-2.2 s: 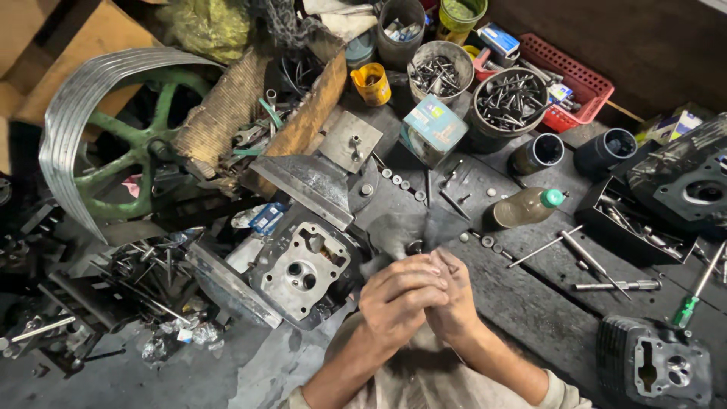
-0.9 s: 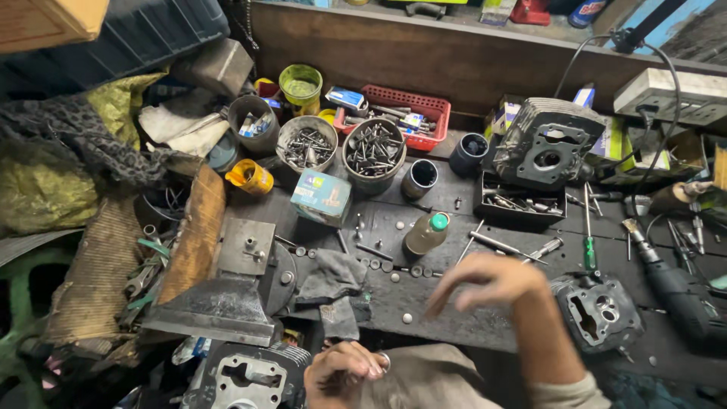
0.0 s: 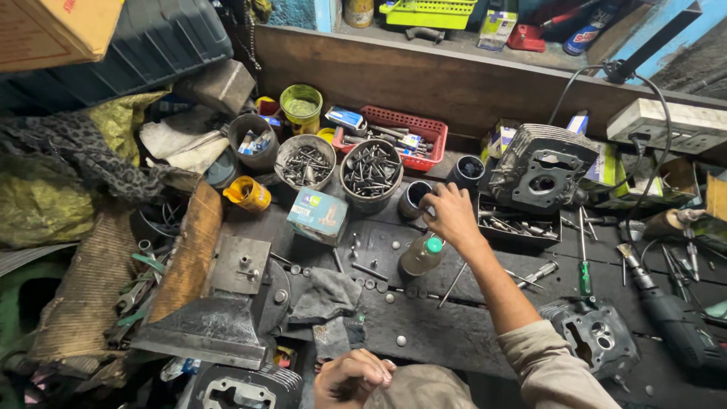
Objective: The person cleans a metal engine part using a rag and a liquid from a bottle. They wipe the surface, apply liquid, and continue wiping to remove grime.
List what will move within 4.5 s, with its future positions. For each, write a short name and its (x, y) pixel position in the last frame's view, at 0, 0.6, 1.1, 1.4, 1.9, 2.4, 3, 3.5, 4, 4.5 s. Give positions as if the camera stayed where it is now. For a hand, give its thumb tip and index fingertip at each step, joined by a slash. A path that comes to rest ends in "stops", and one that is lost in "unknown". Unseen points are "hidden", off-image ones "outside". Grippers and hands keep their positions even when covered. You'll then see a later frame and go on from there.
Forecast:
metal engine valve: (354, 355) (346, 327) (327, 378) (313, 376) (293, 365) (292, 364) (321, 354) (310, 356) (280, 374) outside
left hand: (381, 379)/(377, 376) (321, 357)/(329, 352) (305, 386)/(301, 394) outside outside outside outside outside outside outside
right hand: (427, 216)/(426, 204) (458, 293)/(389, 265) (391, 332)/(327, 318) (351, 388)/(316, 334) outside/(275, 369) (304, 405)/(273, 368) (328, 403)/(308, 329) (319, 384)/(291, 357) outside/(298, 392) outside

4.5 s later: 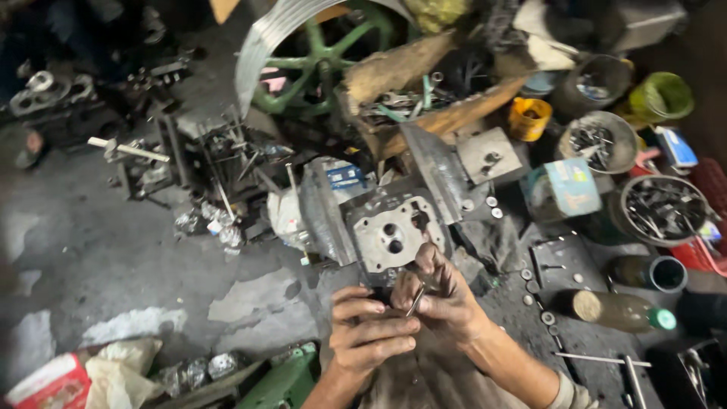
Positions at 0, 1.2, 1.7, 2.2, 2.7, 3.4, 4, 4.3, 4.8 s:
grey rag: (494, 244) (494, 244) (494, 244) (497, 228) (449, 294) (494, 213) stops
metal engine valve: (417, 298) (400, 236) (395, 241) (391, 244) (391, 244) (391, 244) hidden hidden hidden
left hand: (412, 336)/(414, 340) (386, 273)/(375, 261) (377, 266)/(380, 259) (381, 287)/(391, 274) (454, 270)/(449, 264) (471, 328)/(473, 307) (404, 293)/(405, 246) (375, 300)/(395, 257) (364, 285)/(407, 242)
right hand: (421, 303)/(428, 274) (399, 242)/(393, 225) (423, 256)/(399, 230) (508, 242)/(530, 208) (507, 288)/(503, 258) (511, 310)/(511, 294) (411, 274)/(408, 273) (403, 279)/(396, 276) (391, 266)/(393, 255)

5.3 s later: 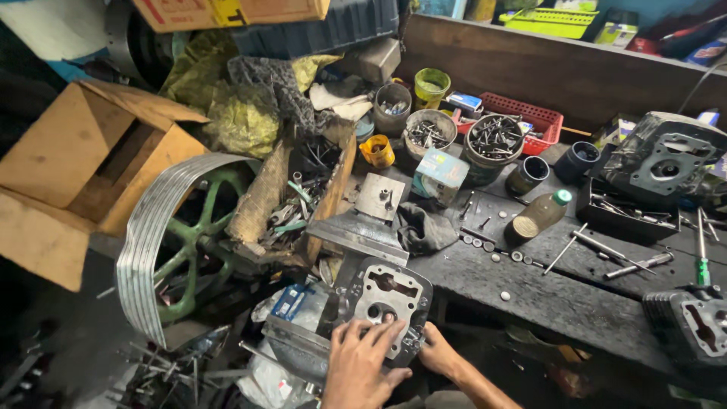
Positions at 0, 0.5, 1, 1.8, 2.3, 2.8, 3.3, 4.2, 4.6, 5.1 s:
metal engine valve: hidden hidden hidden (384, 328) (393, 321) (398, 313) (390, 323) (384, 326) (374, 319) (379, 315)
plastic bottle with green cap: (537, 217) (537, 217) (537, 217) (545, 223) (464, 247) (485, 216) (537, 210) (552, 213) stops
left hand: (407, 379)/(402, 321) (413, 367)/(379, 293) (416, 367)/(397, 306) (403, 351)/(396, 334) (407, 352)/(401, 335) (406, 352)/(401, 339) (405, 347)/(397, 329) (408, 344)/(404, 330) (396, 346)/(391, 335) (404, 346)/(409, 339)
right hand: (408, 339)/(401, 327) (410, 340)/(400, 336) (413, 346)/(400, 336) (514, 229)/(541, 206) (431, 278)/(434, 289) (439, 246)/(450, 236) (511, 220)/(538, 195) (436, 315)/(430, 310) (392, 313)/(382, 312) (396, 321)/(385, 326)

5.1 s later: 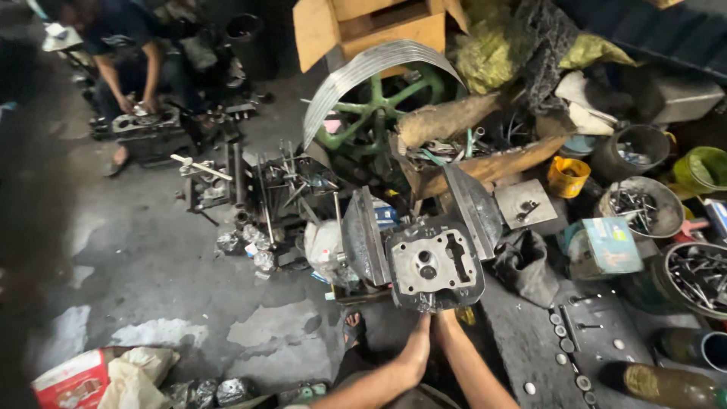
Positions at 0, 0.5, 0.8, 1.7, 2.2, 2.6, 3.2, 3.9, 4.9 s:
metal engine valve: (428, 273) (437, 266) (433, 271) (436, 273) (429, 274) (428, 267) (432, 269) (438, 270) (446, 270)
left hand: (422, 305)/(431, 308) (417, 304)/(434, 306) (414, 300)/(432, 301) (427, 307)/(446, 312) (431, 300)/(447, 303) (424, 299)/(443, 302) (430, 310)/(443, 310) (426, 292)/(445, 299) (432, 296)/(450, 295)
right hand: (436, 286)/(424, 281) (451, 282)/(439, 277) (457, 291)/(447, 285) (447, 293)/(439, 285) (442, 295)/(433, 289) (439, 293)/(431, 285) (446, 293)/(438, 287) (438, 299)/(429, 296) (453, 285)/(442, 283)

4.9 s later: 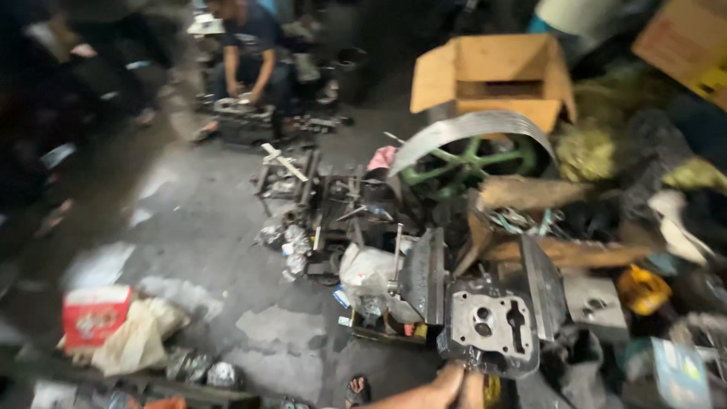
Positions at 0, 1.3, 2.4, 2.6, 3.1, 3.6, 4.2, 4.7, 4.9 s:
metal engine valve: (483, 329) (487, 325) (470, 321) (470, 319) (475, 313) (472, 307) (464, 309) (455, 313) (455, 314)
left hand: (462, 350)/(477, 356) (468, 348)/(484, 353) (454, 346)/(467, 352) (454, 349)/(465, 352) (452, 346)/(457, 346) (449, 345)/(453, 348) (452, 330)/(462, 338) (440, 297)/(450, 304) (434, 297)/(445, 303)
right hand: (487, 347)/(472, 341) (481, 337)/(467, 329) (467, 349)/(458, 340) (469, 345)/(452, 342) (469, 328)/(456, 321) (467, 327)/(457, 319) (462, 341)/(448, 332) (447, 350)/(443, 336) (450, 356)/(449, 341)

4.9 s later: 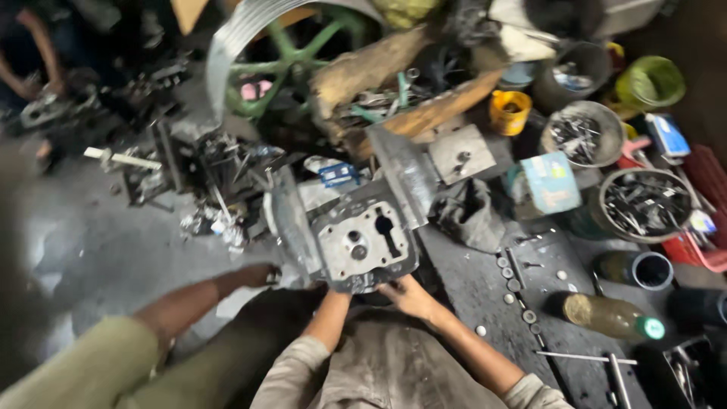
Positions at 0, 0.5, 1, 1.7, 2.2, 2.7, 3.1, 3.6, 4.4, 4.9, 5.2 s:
left hand: (351, 234)/(367, 232) (346, 238)/(362, 237) (349, 237)/(365, 238) (355, 288)/(369, 288) (354, 282)/(366, 286) (360, 283)/(370, 273) (374, 275)/(389, 270) (367, 289)/(373, 284) (371, 279)/(381, 275) (369, 282)/(378, 279) (377, 279)/(385, 278)
right hand: (380, 284)/(376, 271) (383, 286)/(379, 262) (391, 285)/(382, 266) (391, 298)/(385, 294) (389, 302)/(384, 297) (394, 292)/(400, 280) (373, 273)/(386, 261) (375, 272)/(379, 260) (379, 265)/(373, 257) (379, 263)/(379, 251) (379, 268)/(377, 257)

